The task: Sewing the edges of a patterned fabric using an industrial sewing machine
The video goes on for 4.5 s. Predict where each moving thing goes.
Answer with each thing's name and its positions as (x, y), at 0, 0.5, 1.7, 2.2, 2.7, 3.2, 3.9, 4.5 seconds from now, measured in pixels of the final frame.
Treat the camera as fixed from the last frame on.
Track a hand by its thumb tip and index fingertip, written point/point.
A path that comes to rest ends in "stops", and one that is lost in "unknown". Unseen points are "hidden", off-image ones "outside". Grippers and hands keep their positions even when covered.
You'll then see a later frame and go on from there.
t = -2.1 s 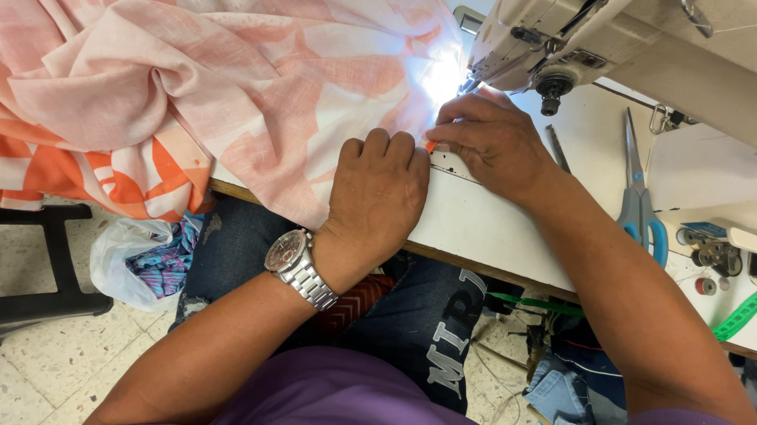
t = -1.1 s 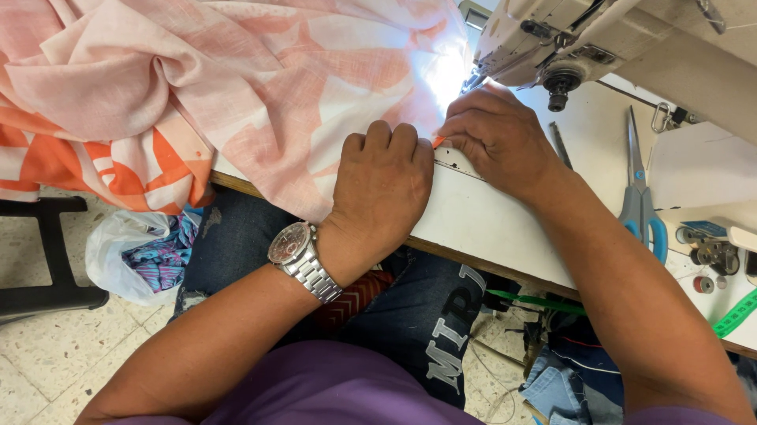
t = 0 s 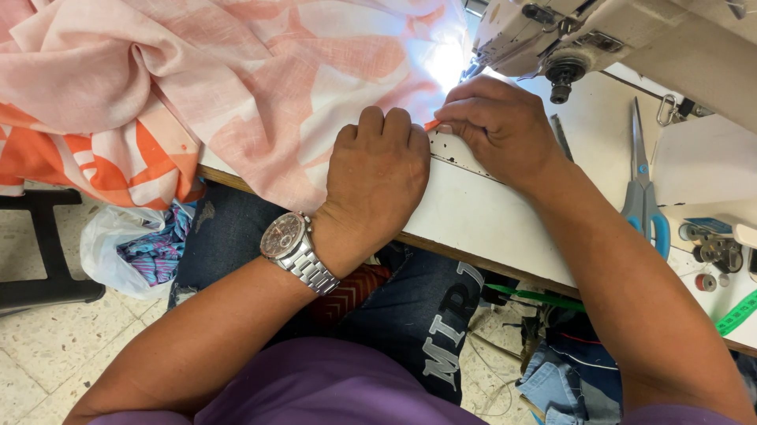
pink and orange patterned fabric: (215, 73) (214, 74) (210, 70) (200, 52) (219, 25) outside outside outside
left hand: (407, 139)/(407, 153) (408, 141)/(407, 150) (417, 145)/(400, 155) (409, 144)/(398, 142) (401, 173)/(405, 170) (435, 114)/(446, 111) (430, 143)/(430, 135) (422, 149)/(432, 129)
right hand: (434, 123)/(438, 116) (430, 127)/(429, 115) (440, 132)/(439, 136) (430, 135)/(439, 139) (429, 160)/(427, 151) (451, 158)/(440, 153) (448, 161)/(440, 157) (439, 165)/(442, 158)

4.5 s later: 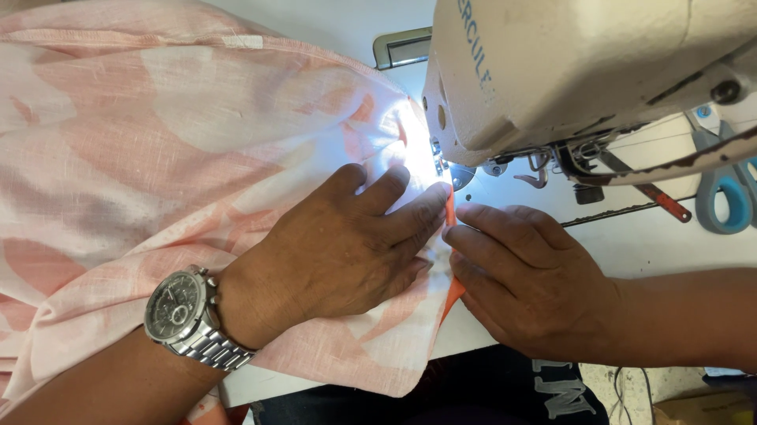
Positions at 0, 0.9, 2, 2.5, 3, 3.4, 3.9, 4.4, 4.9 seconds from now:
pink and orange patterned fabric: (187, 222) (183, 223) (186, 222) (190, 220) (196, 215) (204, 213) (218, 206) (213, 205) (205, 200)
left hand: (429, 258)/(426, 221) (448, 252)/(438, 218) (430, 225)/(419, 213) (435, 249)/(442, 197) (445, 250)/(445, 194) (437, 242)/(442, 194) (436, 233)/(440, 186) (440, 229)/(431, 191) (430, 222)/(425, 180)
right hand: (460, 276)/(458, 258) (461, 284)/(457, 262) (458, 275)/(454, 257) (457, 273)/(454, 261) (454, 268)/(456, 259) (453, 260)/(458, 257) (456, 249)/(457, 242) (453, 239)/(461, 241) (457, 239)/(453, 232)

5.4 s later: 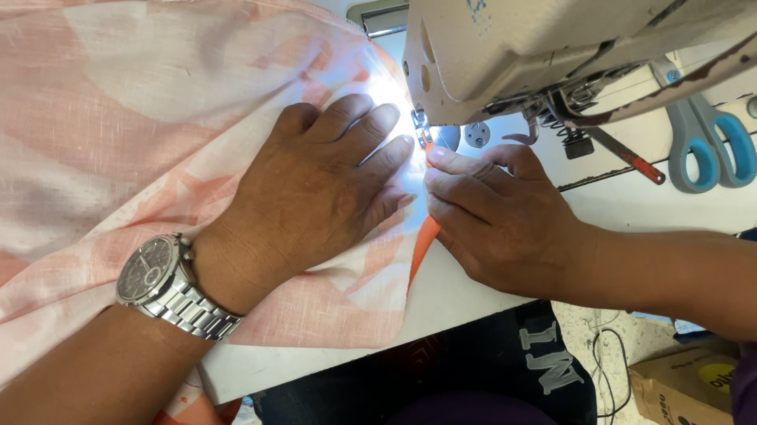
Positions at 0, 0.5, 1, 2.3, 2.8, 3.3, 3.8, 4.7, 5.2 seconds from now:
pink and orange patterned fabric: (172, 179) (178, 177) (173, 183) (142, 288) (128, 314) (138, 333) (150, 340) (161, 341) (152, 336)
left hand: (406, 194)/(402, 145) (406, 182)/(395, 129) (410, 176)/(401, 157) (446, 294)/(420, 296) (388, 270)/(389, 260) (386, 262)/(392, 262) (418, 266)/(414, 260) (428, 272)/(412, 295) (421, 275)/(411, 298)
right hand: (435, 207)/(430, 201) (434, 200)/(429, 191) (437, 201)/(432, 197) (438, 178)/(421, 173) (422, 189)/(404, 189) (424, 184)/(412, 183) (415, 197)/(404, 194) (422, 197)/(407, 198) (417, 183)/(412, 184)

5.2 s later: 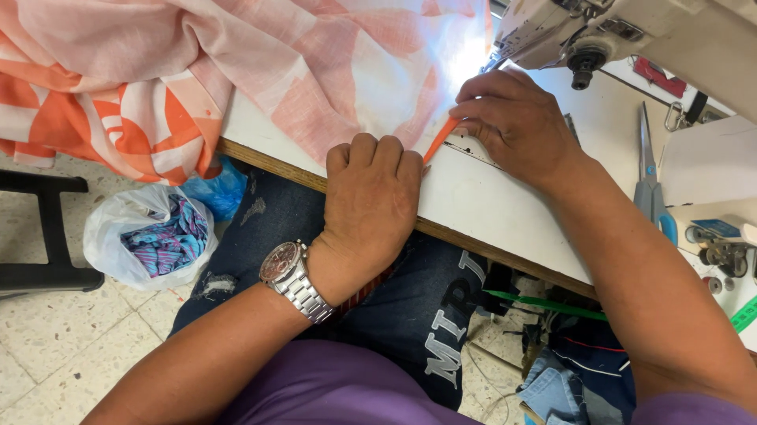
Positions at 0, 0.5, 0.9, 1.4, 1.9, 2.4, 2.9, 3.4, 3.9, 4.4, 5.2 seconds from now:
pink and orange patterned fabric: (231, 57) (234, 61) (229, 63) (221, 50) outside outside outside outside outside outside outside
left hand: (422, 163)/(404, 176) (423, 164)/(404, 176) (404, 168)/(401, 176) (398, 165)/(398, 168) (422, 161)/(420, 167) (479, 109)/(482, 110) (464, 87)/(469, 83) (456, 34)/(471, 40) (449, 45)/(464, 44) (450, 48)/(460, 47) (477, 66)/(468, 79)
right hand: (455, 120)/(454, 112) (458, 123)/(455, 119) (461, 125)/(456, 124) (449, 124)/(454, 125) (440, 159)/(439, 140) (479, 154)/(465, 146) (465, 141)/(468, 149) (465, 144)/(470, 161) (465, 150)/(464, 158) (474, 149)/(475, 163) (481, 146)/(477, 160)

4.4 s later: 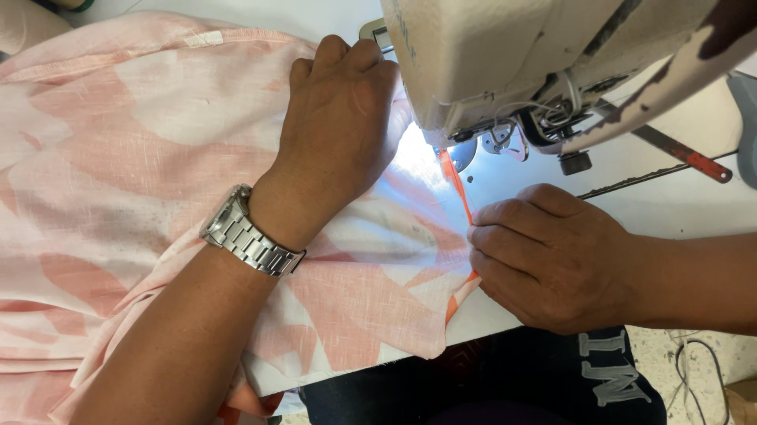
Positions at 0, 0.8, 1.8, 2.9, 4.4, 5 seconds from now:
pink and orange patterned fabric: (201, 207) (212, 204) (212, 206) (224, 216) (204, 214) (188, 229)
left hand: (368, 113)/(376, 106) (408, 160)/(409, 182) (424, 173)/(428, 176) (458, 173)/(465, 155) (463, 179)/(447, 185) (417, 205)/(416, 218)
right hand: (476, 257)/(488, 257) (481, 257)/(488, 255) (485, 253)/(494, 256) (510, 260)/(507, 259) (506, 274)/(499, 255) (503, 281)/(494, 263)

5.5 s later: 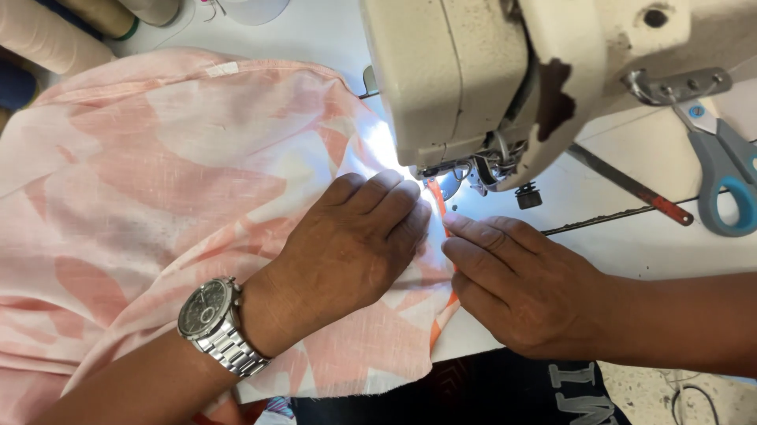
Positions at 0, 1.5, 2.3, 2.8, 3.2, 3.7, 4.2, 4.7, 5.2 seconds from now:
pink and orange patterned fabric: (201, 230) (205, 230) (224, 219) (224, 217) (228, 215) (228, 208) (225, 212) (232, 201) (231, 196)
left hand: (413, 223)/(418, 210) (412, 218)/(430, 190) (414, 215)/(432, 189) (402, 209)/(410, 195) (403, 198)/(405, 191) (399, 177)/(393, 173) (417, 243)/(409, 214) (417, 232)/(415, 189) (409, 192)/(394, 189)
right hand: (466, 284)/(463, 273) (458, 267)/(457, 274) (461, 259)/(466, 277) (456, 254)/(466, 275) (455, 252)/(462, 268) (449, 239)/(458, 252) (442, 247)/(440, 245) (446, 225)/(445, 231) (449, 206)/(441, 213)

